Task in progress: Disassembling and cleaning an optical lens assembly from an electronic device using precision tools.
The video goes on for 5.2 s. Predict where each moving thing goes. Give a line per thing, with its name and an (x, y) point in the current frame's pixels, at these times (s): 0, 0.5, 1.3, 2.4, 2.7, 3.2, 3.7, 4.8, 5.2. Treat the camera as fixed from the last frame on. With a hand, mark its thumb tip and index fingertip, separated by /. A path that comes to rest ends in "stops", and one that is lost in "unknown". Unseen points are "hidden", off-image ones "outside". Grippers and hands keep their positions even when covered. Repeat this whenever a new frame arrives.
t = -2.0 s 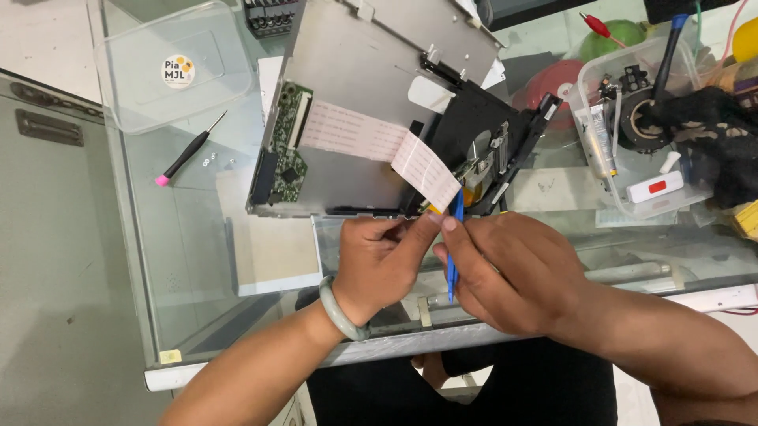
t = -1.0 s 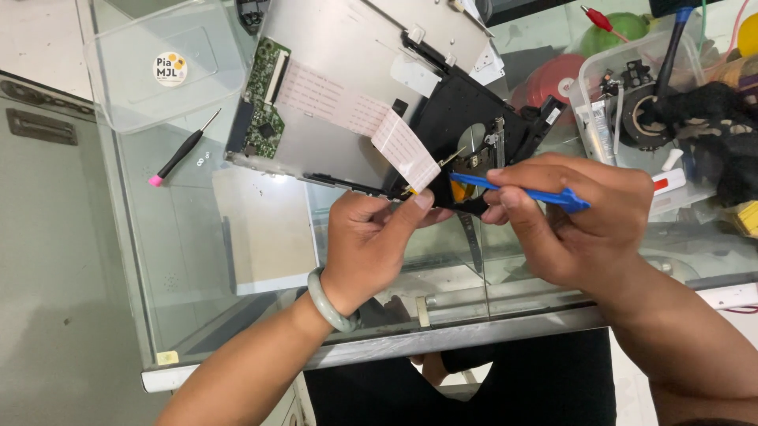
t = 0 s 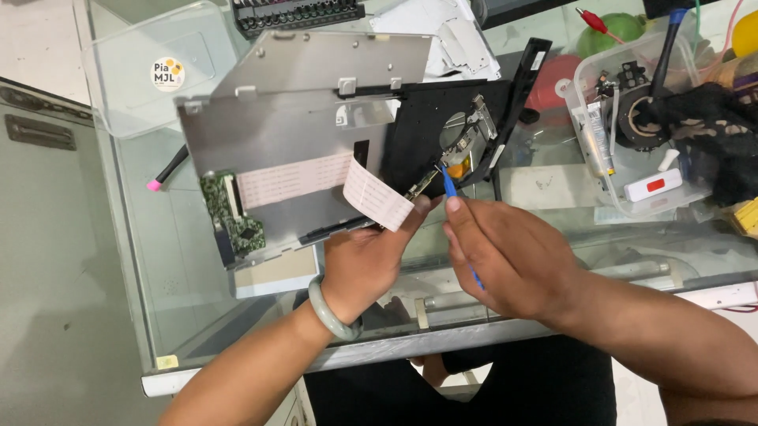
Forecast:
opened slim optical disc drive: (361, 142) (361, 138) (361, 136) (374, 109) (363, 94) (376, 89) (370, 105) (365, 112) (360, 139)
blue plastic pry tool: (459, 222) (478, 211) (483, 206) (555, 148) (659, 89) (585, 67) (556, 148) (548, 179) (552, 189)
left hand: (420, 216)/(430, 212) (425, 198)/(422, 225) (418, 199)/(407, 236) (418, 189)/(381, 239) (399, 172)/(381, 210) (394, 177)/(403, 178) (408, 192)/(403, 219) (400, 207)/(385, 226) (409, 222)/(392, 181)
right hand: (456, 232)/(453, 203) (473, 209)/(462, 190) (480, 201)/(463, 187) (539, 146)/(522, 145) (681, 76)/(631, 82) (636, 64)/(576, 74) (486, 178)/(510, 127) (470, 208)/(513, 157) (475, 209)/(500, 170)

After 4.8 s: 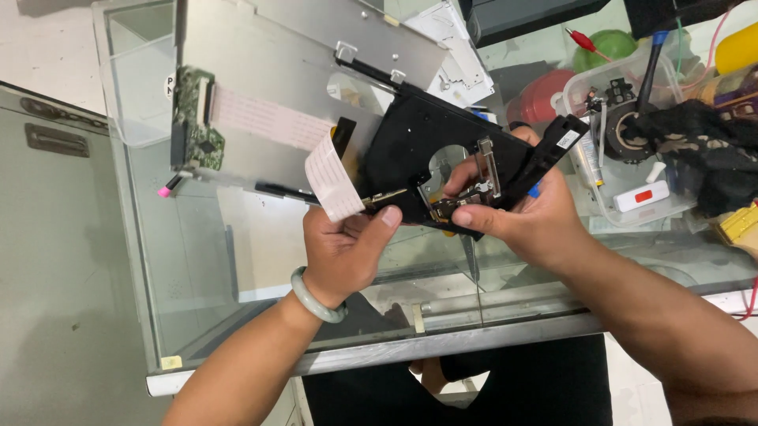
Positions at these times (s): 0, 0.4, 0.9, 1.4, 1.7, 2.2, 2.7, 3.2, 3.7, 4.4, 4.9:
opened slim optical disc drive: (361, 124) (356, 150) (339, 240) (353, 153) (353, 143) (358, 138) (365, 144) (362, 146) (355, 153) (371, 115) (377, 113)
blue plastic pry tool: (533, 189) (536, 199) (540, 213) (539, 228) hidden hidden hidden hidden hidden hidden hidden
left hand: (394, 215)/(379, 232) (402, 228)/(387, 189) (414, 242)/(407, 225) (394, 246)/(359, 184) (393, 249)/(373, 254) (391, 235)/(344, 261) (397, 228)/(392, 251) (406, 229)/(411, 237) (416, 246)/(412, 236) (378, 195)/(358, 220) (382, 191)/(386, 190)
right hand: (460, 216)/(501, 168) (464, 217)/(488, 181) (470, 236)/(521, 206) (477, 228)/(473, 217) (486, 224)/(476, 213) (488, 237)/(480, 202) (477, 222)/(479, 213) (481, 227)/(485, 217) (492, 213)/(482, 194) (462, 212)/(457, 194) (448, 188)/(457, 175)

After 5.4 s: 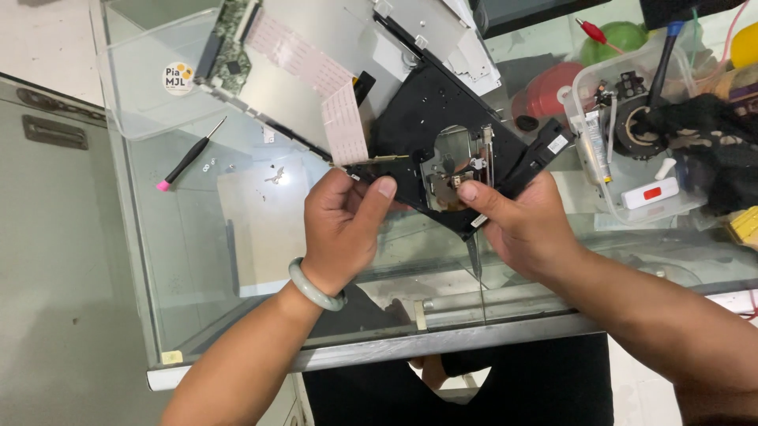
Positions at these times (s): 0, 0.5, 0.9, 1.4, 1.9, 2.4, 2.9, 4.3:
opened slim optical disc drive: (379, 101) (440, 253) (314, 208) (451, 199) (454, 206) (467, 217) (464, 224) (459, 227)
blue plastic pry tool: hidden (525, 153) (578, 98) (534, 144) (518, 153) (534, 173) (521, 174) (517, 167)
left hand: (383, 190)/(384, 189) (384, 186)/(408, 184) (268, 171)/(266, 134) (377, 167)/(392, 153) (418, 195)/(416, 158) (408, 192)/(430, 202) (407, 197)/(420, 219) (412, 200)/(420, 211)
right hand: (458, 183)/(462, 155) (577, 100)/(478, 128) (576, 102)/(528, 101) (506, 154)/(499, 126) (499, 163)/(476, 126) (470, 177)/(474, 163) (459, 167)/(478, 175) (464, 170)/(463, 171)

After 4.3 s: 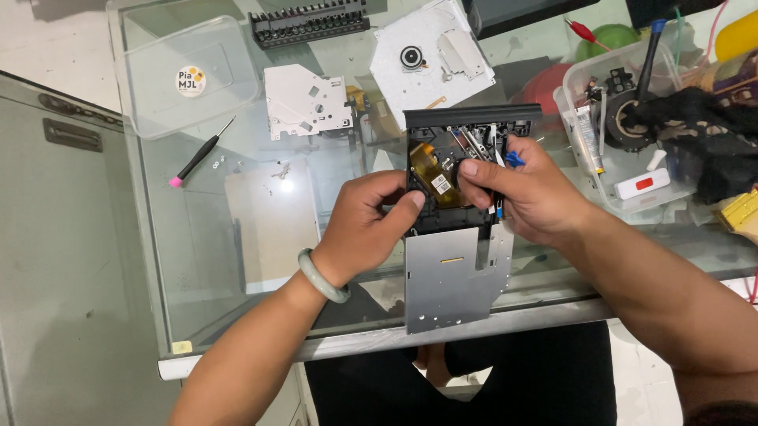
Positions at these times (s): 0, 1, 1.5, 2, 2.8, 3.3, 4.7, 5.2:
opened slim optical disc drive: (459, 219) (448, 216) (426, 209) (421, 205) (453, 224) (451, 233) (439, 227) (438, 227)
blue plastic pry tool: (514, 159) (504, 166) (519, 104) (489, 164) (490, 107) stops
left hand: (414, 193)/(421, 203) (414, 181)/(396, 132) (389, 161)/(389, 153) (386, 162)/(376, 150) (427, 214)/(410, 194) (422, 201)/(409, 179) (416, 182)/(426, 163) (418, 185)/(426, 162)
right hand: (463, 164)/(463, 166) (469, 168)/(452, 163) (530, 119)/(483, 136) (489, 146)/(501, 140) (459, 208)/(451, 195) (501, 150)/(500, 164) (488, 169)/(482, 154) (466, 188)/(467, 170)

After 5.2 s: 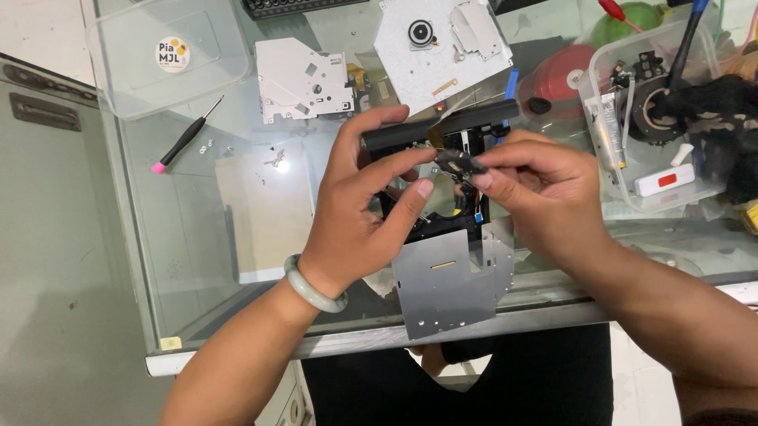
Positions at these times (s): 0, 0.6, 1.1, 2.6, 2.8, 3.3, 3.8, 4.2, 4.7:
opened slim optical disc drive: (445, 225) (449, 226) (425, 234) (429, 255) (432, 253) (432, 222) (435, 234) (458, 204) (352, 104)
left hand: (426, 180)/(435, 154) (424, 183)/(440, 177) (410, 175)/(412, 166) (398, 160)/(401, 166) (398, 157)/(401, 167) (392, 154)/(394, 169) (383, 145)/(383, 162) (361, 129)/(370, 144) (195, 19)/(209, 27)
right hand: (476, 182)/(477, 162) (460, 202)/(454, 220) (438, 216)/(443, 205) (502, 109)/(492, 95) (493, 124)/(484, 108) (516, 132)/(498, 122) (504, 117)/(488, 105) (548, 59)/(535, 52) (575, 54)/(561, 36)

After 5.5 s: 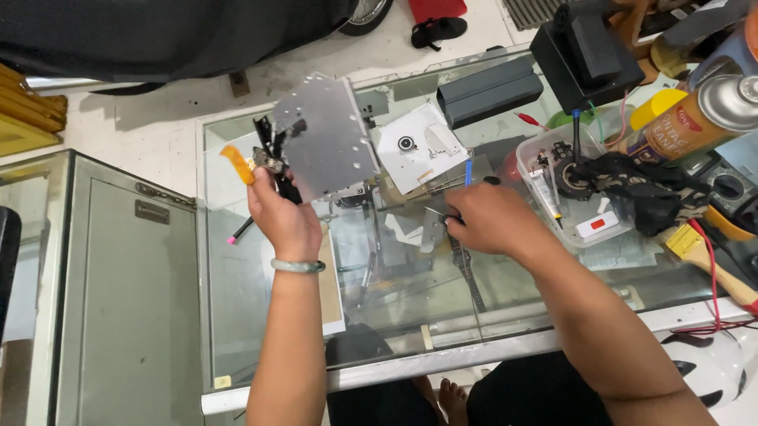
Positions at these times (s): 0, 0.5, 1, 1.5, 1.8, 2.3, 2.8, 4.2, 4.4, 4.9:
opened slim optical disc drive: (314, 144) (452, 225) (461, 256) (451, 263) (446, 272) (456, 268) (451, 274) (455, 256) stops
black precision screwdriver with yellow cap: (455, 219) (479, 153) (459, 189) (440, 207) (426, 207) (428, 181) (419, 235) (423, 241) stops
left hand: (259, 170)/(268, 175) (378, 185)/(385, 188) (384, 226)/(388, 236) (384, 256)/(365, 267) (377, 278)/(354, 285) (389, 259)/(393, 234) (381, 272)/(382, 264) (378, 258)/(389, 263) stops
right hand: (453, 223)/(459, 219) (469, 162)/(471, 152) (450, 223)/(467, 206) (434, 231)/(446, 215) (427, 223)/(429, 200) (429, 202)/(416, 192) (429, 244)/(408, 224) (439, 245)/(419, 236) (423, 251)/(418, 239) (433, 250)/(425, 237)

